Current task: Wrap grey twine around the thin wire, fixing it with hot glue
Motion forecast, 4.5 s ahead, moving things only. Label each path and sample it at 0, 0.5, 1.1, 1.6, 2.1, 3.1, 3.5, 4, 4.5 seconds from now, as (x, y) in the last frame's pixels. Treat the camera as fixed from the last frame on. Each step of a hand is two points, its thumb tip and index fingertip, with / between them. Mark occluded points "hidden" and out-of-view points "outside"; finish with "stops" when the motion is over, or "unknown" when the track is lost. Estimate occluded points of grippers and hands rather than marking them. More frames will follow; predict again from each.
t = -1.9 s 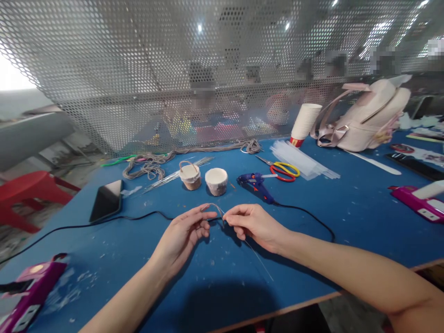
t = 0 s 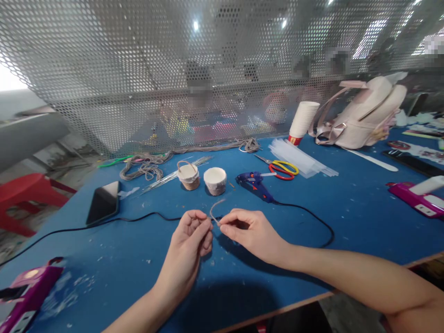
thin wire wrapped with grey twine: (212, 214) (212, 216) (204, 210) (204, 210) (202, 208) (204, 207) (204, 209) (218, 221) (226, 223)
blue hot glue gun: (253, 182) (253, 182) (253, 182) (251, 181) (251, 201) (242, 221) (243, 219) (245, 208) (246, 206)
left hand: (212, 218)/(205, 219) (209, 221)/(211, 232) (204, 214)/(203, 225) (204, 214)/(204, 223) (202, 213)/(202, 219) (207, 214)/(201, 222) (202, 211)/(202, 219) (218, 225)/(216, 233) (220, 223)/(218, 233)
right hand: (222, 228)/(218, 232) (215, 233)/(208, 238) (256, 197)/(261, 202) (253, 189)/(254, 191) (249, 214)/(247, 214) (247, 233)/(243, 232) (245, 231)/(242, 231) (235, 220)/(233, 210) (240, 215)/(242, 215)

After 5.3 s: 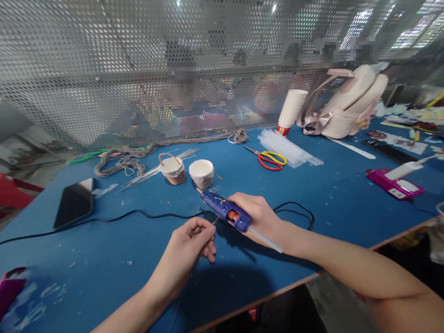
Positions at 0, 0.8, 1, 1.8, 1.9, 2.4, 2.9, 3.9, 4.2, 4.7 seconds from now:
thin wire wrapped with grey twine: (215, 222) (198, 208) (193, 204) stops
blue hot glue gun: (225, 211) (234, 214) (233, 215) (231, 225) (231, 225) (232, 225) stops
left hand: (217, 224)/(212, 235) (197, 212)/(195, 225) (194, 211)/(191, 221) (191, 218)/(192, 225) stops
right hand: (231, 216)/(226, 212) (231, 223)/(235, 224) (231, 227)/(230, 225) (229, 237)/(238, 239) (229, 235)/(238, 239) (229, 235)/(239, 239) (231, 236)/(242, 239) stops

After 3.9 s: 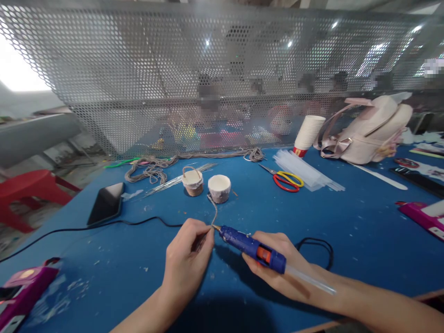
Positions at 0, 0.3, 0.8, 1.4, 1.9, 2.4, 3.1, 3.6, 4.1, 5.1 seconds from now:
thin wire wrapped with grey twine: (214, 217) (215, 218) (215, 218) (214, 217) (212, 215) (214, 217) (215, 221) (226, 220) (231, 234) (230, 227)
blue hot glue gun: (250, 246) (251, 245) (251, 246) (250, 248) (265, 222) (255, 211) (264, 190) (268, 192) stops
left hand: (211, 232)/(213, 239) (211, 232)/(213, 239) (211, 233)/(213, 239) (210, 231)/(212, 238) (209, 229)/(208, 235) (210, 231)/(209, 237) (212, 234)/(212, 238) (211, 237)/(222, 231) (216, 240)/(227, 235) (224, 236)/(223, 239)
right hand: (249, 257)/(261, 262) (250, 257)/(261, 261) (250, 258)/(262, 262) (250, 260)/(260, 265) (255, 230)/(263, 236) (268, 218)/(263, 216) (266, 198)/(266, 197) (238, 233)/(240, 233) (228, 234)/(234, 240) (237, 236)/(237, 240)

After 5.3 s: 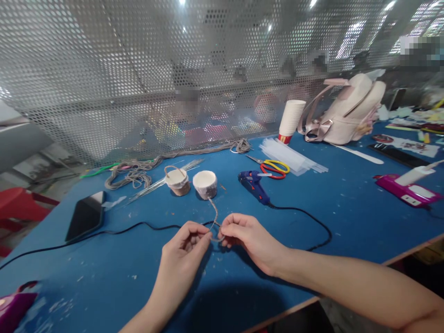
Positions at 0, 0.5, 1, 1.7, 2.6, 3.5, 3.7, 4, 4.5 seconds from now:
thin wire wrapped with grey twine: (215, 223) (215, 224) (218, 224) (217, 231) (213, 221) (213, 225) (212, 223) (200, 214) (198, 213)
left hand: (212, 234)/(210, 237) (214, 233)/(210, 238) (218, 235)/(212, 241) (216, 236)/(210, 245) (212, 232)/(210, 234) (208, 233)/(207, 240) (211, 233)/(208, 243) (201, 225)/(199, 234) (199, 225)/(198, 229)
right hand: (221, 232)/(222, 236) (220, 232)/(222, 236) (218, 231)/(221, 235) (214, 234)/(217, 233) (222, 231)/(225, 232) (215, 255)/(205, 258) (211, 264)/(201, 260) (240, 227)/(242, 231) (249, 188)/(251, 188)

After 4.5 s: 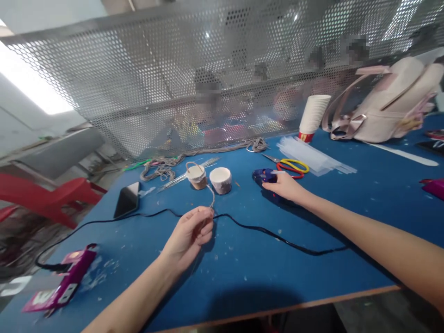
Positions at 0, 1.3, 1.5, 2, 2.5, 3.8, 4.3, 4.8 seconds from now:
thin wire wrapped with grey twine: (212, 203) (223, 209) stops
blue hot glue gun: (265, 178) (262, 224) stops
left hand: (213, 212)/(212, 216) (223, 219)/(219, 226) (224, 219)/(220, 227) (223, 219)/(220, 229) (224, 219)/(220, 228) (222, 220)/(218, 231) stops
right hand: (263, 184)/(264, 185) (256, 238)/(265, 241) stops

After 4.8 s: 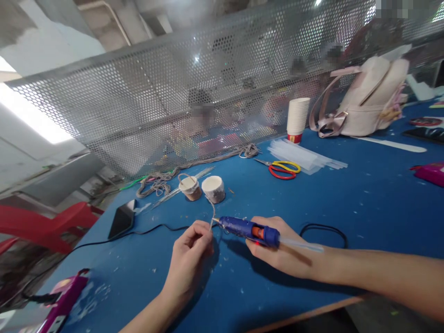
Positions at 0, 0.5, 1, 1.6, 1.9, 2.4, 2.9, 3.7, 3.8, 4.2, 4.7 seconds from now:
thin wire wrapped with grey twine: (212, 218) (201, 212) (204, 214) (205, 219) (208, 224) stops
blue hot glue gun: (248, 230) (257, 194) (260, 183) (259, 186) stops
left hand: (213, 231)/(209, 244) (201, 225)/(200, 238) (202, 227)/(201, 239) (204, 232)/(203, 241) (206, 238)/(209, 243) (199, 238)/(208, 238) (204, 231)/(207, 233) (205, 231)/(206, 234) (206, 231)/(206, 234) (209, 231)/(208, 239) (205, 229)/(206, 240)
right hand: (250, 244)/(257, 246) (260, 207)/(257, 203) (260, 190)/(264, 192) (265, 212)/(270, 216) (204, 241)/(209, 240) (199, 233)/(206, 232) (207, 232)/(211, 236) (215, 228)/(220, 232) (215, 229)/(219, 233) (212, 230)/(216, 236) (210, 232)/(214, 236)

